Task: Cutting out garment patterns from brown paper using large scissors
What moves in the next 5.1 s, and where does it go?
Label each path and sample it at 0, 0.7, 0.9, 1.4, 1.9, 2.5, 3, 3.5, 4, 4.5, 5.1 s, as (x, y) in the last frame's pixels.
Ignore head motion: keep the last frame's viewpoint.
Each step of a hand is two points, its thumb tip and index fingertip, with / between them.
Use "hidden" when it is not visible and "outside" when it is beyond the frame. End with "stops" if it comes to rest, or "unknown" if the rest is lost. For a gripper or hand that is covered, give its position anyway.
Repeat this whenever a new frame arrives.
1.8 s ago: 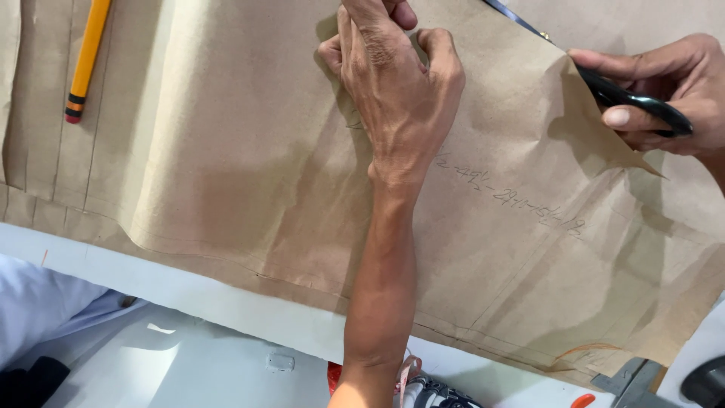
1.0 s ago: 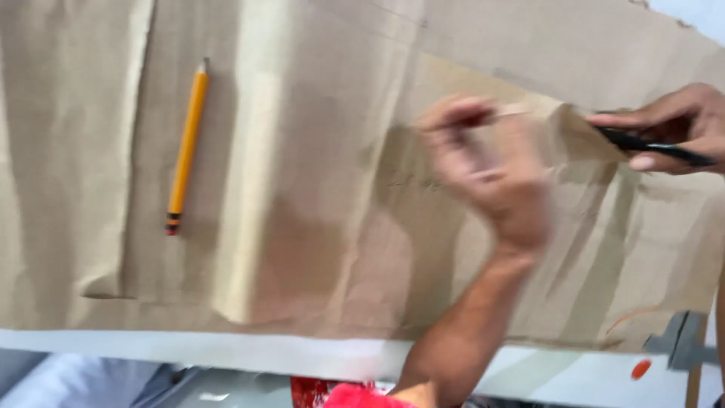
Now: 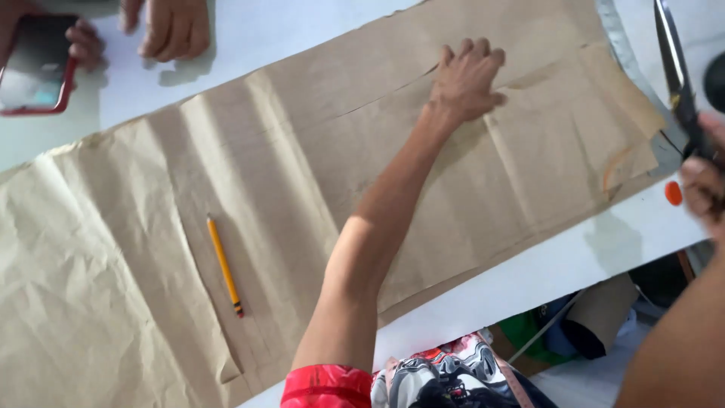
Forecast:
large black scissors: (682, 104) (692, 298) (658, 283) (405, 235) (365, 216) (358, 213) (340, 200) (334, 199) (334, 197) (340, 198) (341, 201)
brown pattern paper with pencil markings: (459, 170) (456, 185) (340, 219) (215, 254) (219, 237) (231, 246) (234, 248) stops
left hand: (505, 99)/(499, 64) (477, 113)/(505, 65) (202, 242)/(174, 192) outside (248, 138)/(240, 114) (284, 134)/(285, 118) (279, 138)/(287, 115) stops
right hand: (689, 166)/(699, 118) (680, 332)/(660, 334) (648, 310)/(635, 316) (423, 279)/(417, 237) (375, 254)/(374, 216) (370, 257)/(369, 219) (349, 248)/(351, 210) (339, 244)/(343, 209) (348, 237)/(349, 207) (356, 241)/(355, 208) (348, 251)/(352, 215)

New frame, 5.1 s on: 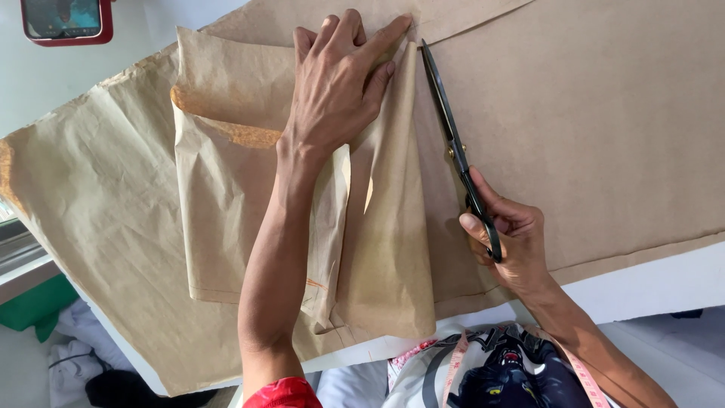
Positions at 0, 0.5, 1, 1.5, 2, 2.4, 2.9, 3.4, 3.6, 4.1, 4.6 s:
large black scissors: (459, 153) (464, 157) (458, 150) (458, 148) (454, 145) (453, 146) (452, 144) (453, 143) (452, 143) (459, 164) (613, 205)
brown pattern paper with pencil markings: (323, 198) (324, 199) (325, 200) (327, 198) (330, 201) (328, 200) (327, 199) (323, 197) (323, 198) (315, 192) (322, 175)
left hand: (387, 63)/(406, 17) (384, 64)/(407, 18) (383, 63)/(405, 19) (382, 63)/(405, 16) (382, 64)/(407, 16) (386, 66)/(407, 14) (389, 64)/(406, 16) (385, 64)/(408, 11) (386, 63)/(404, 13) (385, 50)/(393, 5) (385, 34)/(375, 25)
right hand: (465, 222)/(471, 171) (475, 225)/(478, 174) (464, 218)/(471, 168) (469, 216)/(472, 165) (463, 214)/(469, 164) (463, 214)/(468, 164) (457, 214)/(466, 163) (458, 211)/(467, 160) (458, 211)/(467, 160) (461, 221)/(471, 177) (628, 274)/(634, 218)

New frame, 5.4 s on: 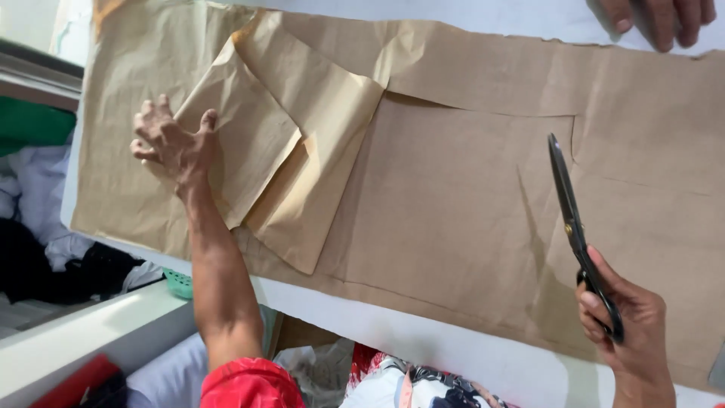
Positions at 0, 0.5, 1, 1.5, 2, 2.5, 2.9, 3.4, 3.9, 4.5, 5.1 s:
large black scissors: (575, 232) (634, 253) (695, 235) (700, 192) (488, 94) (502, 107) (498, 107) (502, 108) (503, 109) (496, 107) (486, 106)
brown pattern paper with pencil markings: (272, 147) (270, 146) (383, 153) (406, 192) stops
left hand: (216, 111)/(162, 98) (192, 145)/(196, 136) (440, 255)/(461, 209) (493, 242)/(476, 207) (386, 104)/(349, 84) (390, 106)/(353, 86) (382, 100)/(367, 81) (377, 99)/(374, 90) (376, 101)/(383, 96) (375, 101)/(381, 100) (376, 105)/(377, 104)
right hand: (594, 289)/(592, 248) (632, 324)/(646, 271) (702, 310)/(714, 250) outside/(723, 207) (537, 118)/(505, 90) (562, 123)/(523, 103) (556, 122)/(518, 102) (564, 126)/(522, 102) (561, 130)/(523, 102) (553, 131)/(514, 102) (541, 132)/(506, 103)

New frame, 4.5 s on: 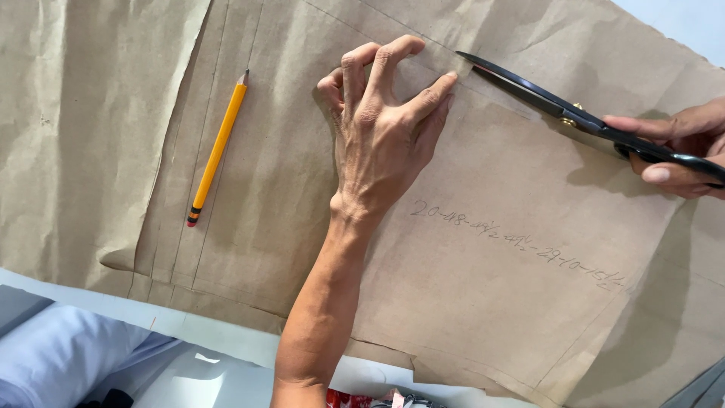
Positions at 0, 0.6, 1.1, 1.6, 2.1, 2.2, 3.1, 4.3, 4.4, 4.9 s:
large black scissors: (579, 118) (569, 114) (565, 106) (556, 96) (542, 88) (538, 86) (534, 81) (525, 78) (525, 77) (519, 69)
left hand: (445, 84)/(458, 86) (445, 90)/(452, 94) (446, 94)/(452, 92) (444, 97)/(452, 95) (443, 97)/(450, 97) (442, 96)/(448, 97) (427, 79)/(428, 101) stops
right hand: (648, 183)/(608, 121) (637, 182)/(602, 121) (633, 172)/(595, 110) (631, 163)/(584, 99) (618, 155)/(569, 92) (614, 152)/(568, 90) (617, 142)/(564, 86) (596, 143)/(551, 81) (596, 141)/(551, 83) (593, 135)/(548, 73)

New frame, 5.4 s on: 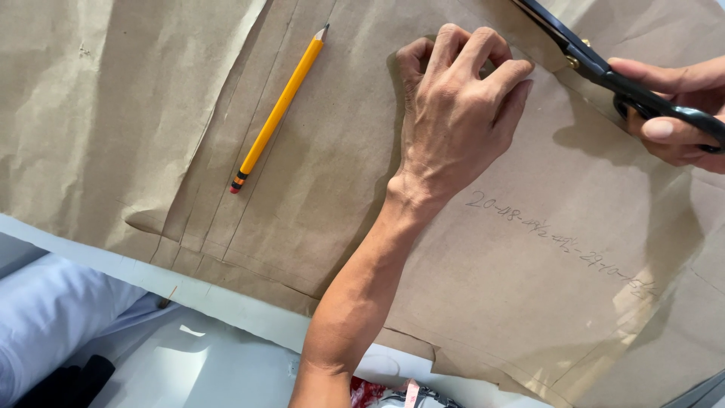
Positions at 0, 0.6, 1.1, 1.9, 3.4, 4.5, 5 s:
large black scissors: (585, 58) (574, 43) (565, 35) (558, 21) (542, 5) outside outside
left hand: (523, 67)/(521, 79) (517, 68)/(515, 81) stops
right hand: (651, 135)/(612, 66) (644, 121)/(603, 50) (639, 116)/(594, 44) (631, 98)/(584, 25) (617, 82)/(569, 9) (604, 58)/outside (601, 44)/outside

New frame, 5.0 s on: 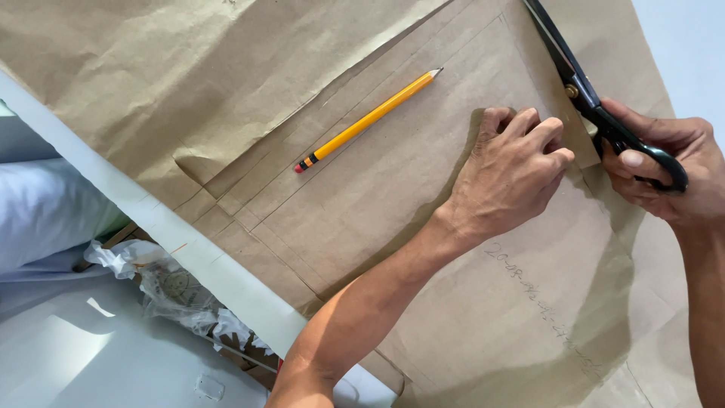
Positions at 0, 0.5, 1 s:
large black scissors: (580, 91) (581, 85) (664, 375)
left hand: (557, 159)/(553, 168) (551, 158)/(554, 169) (601, 163)/(600, 158)
right hand: (624, 163)/(608, 102) (623, 157)/(606, 94) outside/(678, 384)

